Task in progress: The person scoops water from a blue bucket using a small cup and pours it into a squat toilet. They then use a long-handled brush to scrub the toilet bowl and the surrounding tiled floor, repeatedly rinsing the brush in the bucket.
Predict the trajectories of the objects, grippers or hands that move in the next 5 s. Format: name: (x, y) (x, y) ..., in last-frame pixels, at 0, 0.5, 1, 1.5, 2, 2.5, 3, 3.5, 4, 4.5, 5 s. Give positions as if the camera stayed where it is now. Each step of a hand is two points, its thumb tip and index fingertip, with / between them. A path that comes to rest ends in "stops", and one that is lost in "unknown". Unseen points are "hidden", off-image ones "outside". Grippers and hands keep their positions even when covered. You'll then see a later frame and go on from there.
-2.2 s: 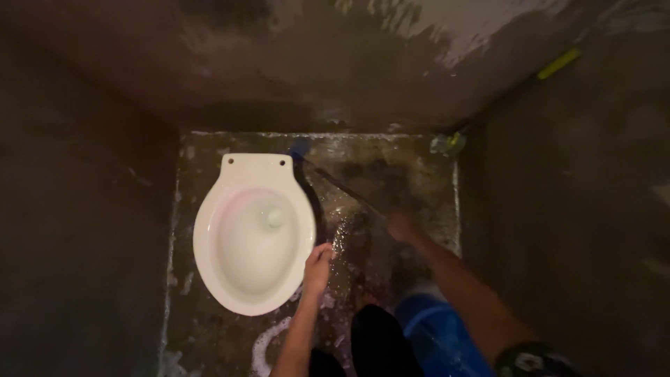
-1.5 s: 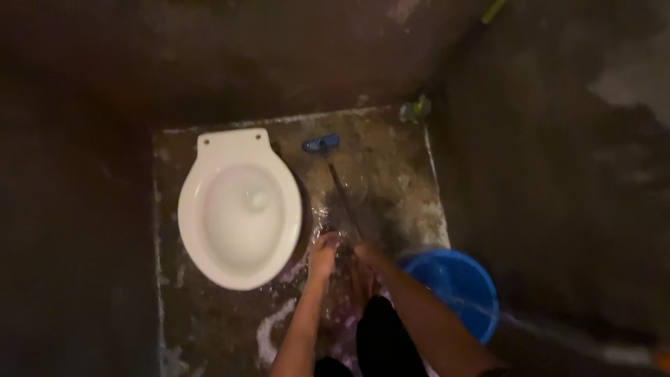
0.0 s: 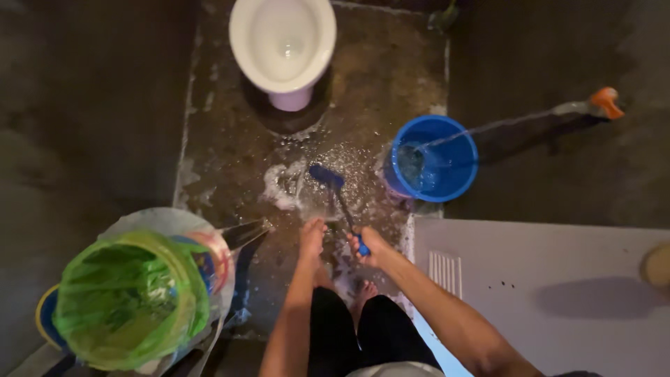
long-handled blue scrub brush: (342, 206) (341, 218) (267, 181) (328, 253) (359, 362) (284, 367) (293, 349) outside outside (354, 355) (301, 282)
left hand: (322, 219)/(324, 218) (301, 237)/(303, 234) (293, 234)/(294, 233) (323, 281)/(320, 279) (351, 344)/(347, 336) (307, 372)/(292, 358) outside/(289, 372) outside outside outside/(355, 371) (311, 345)/(305, 335)
right hand: (353, 230)/(351, 238) (349, 250)/(352, 261) (298, 214)/(310, 221) (355, 296)/(364, 302) outside (316, 376)/outside (332, 372)/(341, 375) outside outside outside (316, 308)/(318, 302)

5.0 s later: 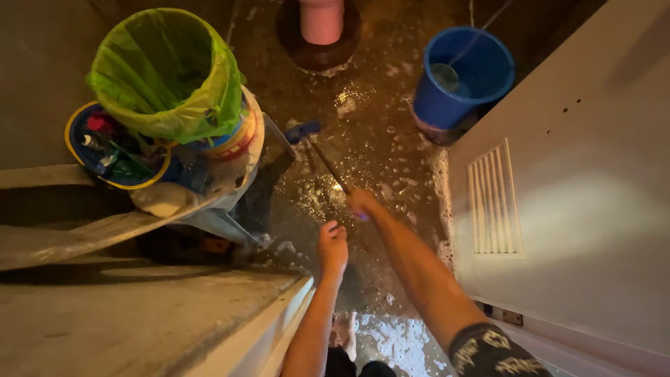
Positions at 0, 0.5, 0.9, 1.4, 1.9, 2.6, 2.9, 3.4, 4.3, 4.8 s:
long-handled blue scrub brush: (329, 167) (369, 158) (367, 133) (382, 237) (416, 342) (343, 239) (364, 280) outside (428, 191) (458, 186)
left hand: (339, 227)/(332, 223) (354, 204)/(349, 200) (350, 224)/(344, 224) (369, 256)/(366, 255) (374, 329)/(371, 325) (347, 306)/(348, 299) (342, 329)/(344, 322) outside (429, 207)/(431, 212) (455, 217)/(455, 221)
right hand: (345, 194)/(346, 194) (397, 195)/(393, 189) (371, 159)/(373, 150) (411, 284)/(407, 264) outside/(443, 369) (358, 272)/(357, 261) (395, 328)/(390, 308) outside (458, 278)/(459, 255) (462, 245)/(464, 233)

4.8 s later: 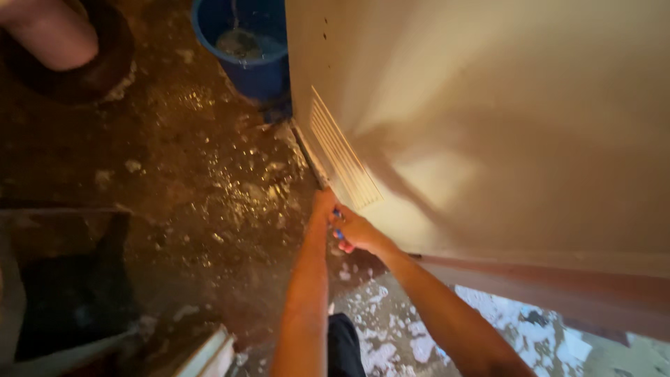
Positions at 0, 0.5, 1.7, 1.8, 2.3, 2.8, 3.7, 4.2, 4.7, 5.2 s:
long-handled blue scrub brush: (308, 157) (358, 257) (274, 166) (260, 143) (282, 187) (369, 301) (348, 312) (356, 312) (389, 300) (454, 366)
left hand: (327, 185)/(330, 189) (388, 280)/(388, 282) (298, 209)/(301, 203) (272, 214)/(277, 206) (258, 258)/(264, 250) (312, 345)/(311, 333) (349, 345)/(347, 336) (315, 351)/(316, 344) (378, 353)/(375, 348) (398, 355)/(394, 351)
right hand: (334, 221)/(333, 205) (404, 333)/(400, 321) (314, 216)/(310, 200) (295, 185)/(293, 169) (328, 238)/(319, 213) (419, 358)/(401, 319) (383, 332)/(374, 324) (409, 357)/(400, 342) (430, 356)/(420, 328) outside

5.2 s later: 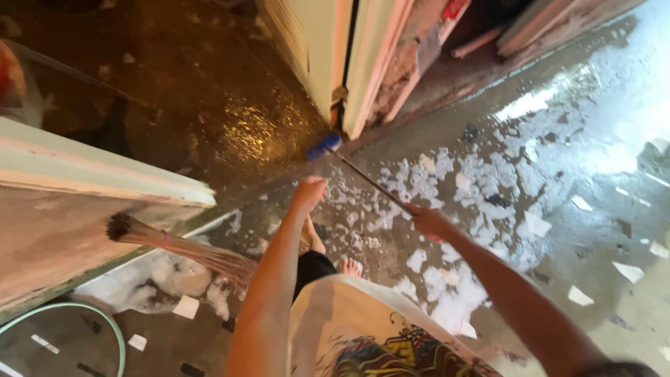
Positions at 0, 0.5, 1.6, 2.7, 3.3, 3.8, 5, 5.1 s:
long-handled blue scrub brush: (375, 185) (300, 141) outside outside outside outside outside outside
left hand: (327, 177)/(328, 180) (321, 145)/(321, 158) outside outside outside outside outside outside
right hand: (412, 215)/(404, 202) (350, 177)/(343, 162) outside outside outside outside outside outside

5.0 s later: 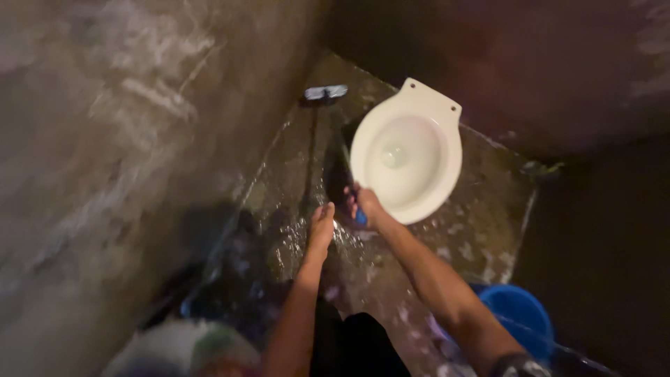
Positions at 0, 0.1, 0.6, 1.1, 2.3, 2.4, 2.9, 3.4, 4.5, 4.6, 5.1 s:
long-handled blue scrub brush: (344, 155) (350, 142) (339, 166) (306, 189) (302, 241) (293, 259) (299, 278) (349, 341) outside outside outside
left hand: (331, 206)/(330, 206) (325, 195)/(325, 195) (320, 178)/(317, 185) (286, 216)/(285, 217) (302, 337)/(301, 331) (294, 339)/(295, 336) (297, 344)/(294, 340) outside outside outside outside
right hand: (355, 186)/(348, 194) (350, 169)/(345, 174) (344, 196)/(339, 201) (301, 238)/(301, 249) (312, 281)/(312, 292) (300, 302)/(303, 306) (326, 336)/(328, 338) outside outside outside outside

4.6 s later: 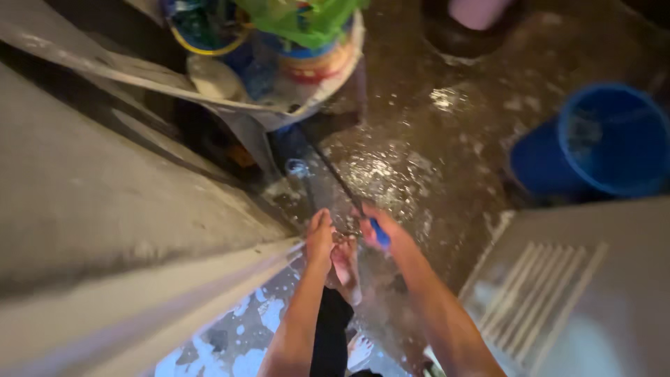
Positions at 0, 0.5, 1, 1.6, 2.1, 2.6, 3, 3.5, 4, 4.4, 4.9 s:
long-handled blue scrub brush: (333, 174) (309, 158) (337, 231) (335, 204) (297, 196) (352, 279) (331, 174) (327, 179) (373, 269) (407, 301) (495, 161)
left hand: (327, 213)/(326, 210) (323, 220)/(324, 216) (353, 247)/(345, 243) (354, 232)/(342, 224) (329, 225)/(320, 216) (342, 272)/(336, 263) (330, 220)/(317, 211) (334, 210)/(318, 196) (380, 280)/(370, 285) (444, 311)/(430, 307) (450, 210)/(453, 210)
right hand: (365, 209)/(357, 213) (332, 185)/(324, 188) (371, 278)/(373, 283) (364, 295)/(364, 274) (327, 230)/(329, 226) (377, 343)/(380, 325) (347, 234)/(351, 221) (360, 232)/(359, 221) (399, 346)/(399, 331) (438, 376)/(429, 367) (480, 213)/(486, 202)

